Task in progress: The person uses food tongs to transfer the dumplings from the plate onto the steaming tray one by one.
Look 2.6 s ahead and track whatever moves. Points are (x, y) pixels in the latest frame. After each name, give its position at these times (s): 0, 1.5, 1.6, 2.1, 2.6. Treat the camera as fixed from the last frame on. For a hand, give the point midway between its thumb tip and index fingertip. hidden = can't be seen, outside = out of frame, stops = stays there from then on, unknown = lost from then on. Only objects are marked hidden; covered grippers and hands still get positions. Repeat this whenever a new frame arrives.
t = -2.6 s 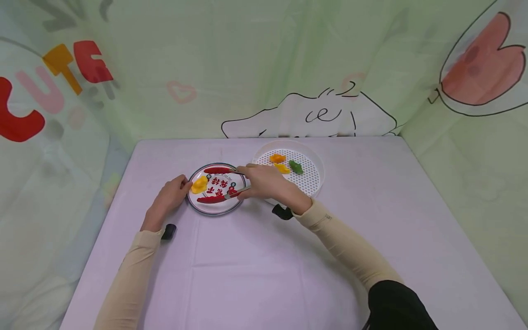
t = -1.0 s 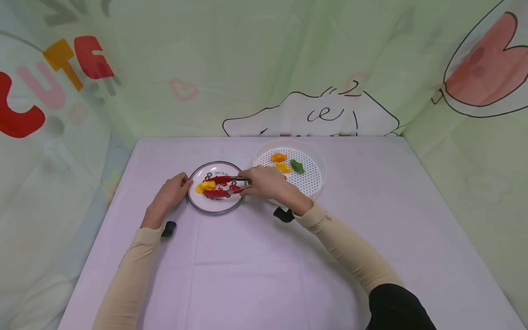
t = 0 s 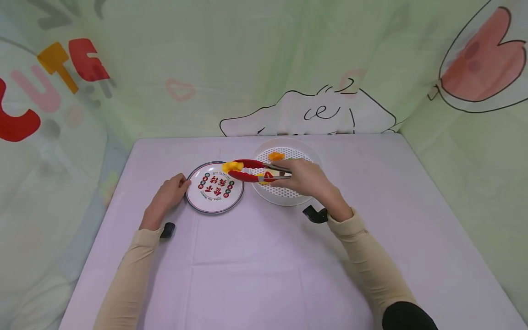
red-tipped metal tongs: (262, 171) (317, 179) (317, 180) (317, 179) (315, 173)
yellow dumpling: (233, 167) (288, 177) stops
right hand: (284, 176) (337, 184) (337, 184) (338, 184) (334, 179)

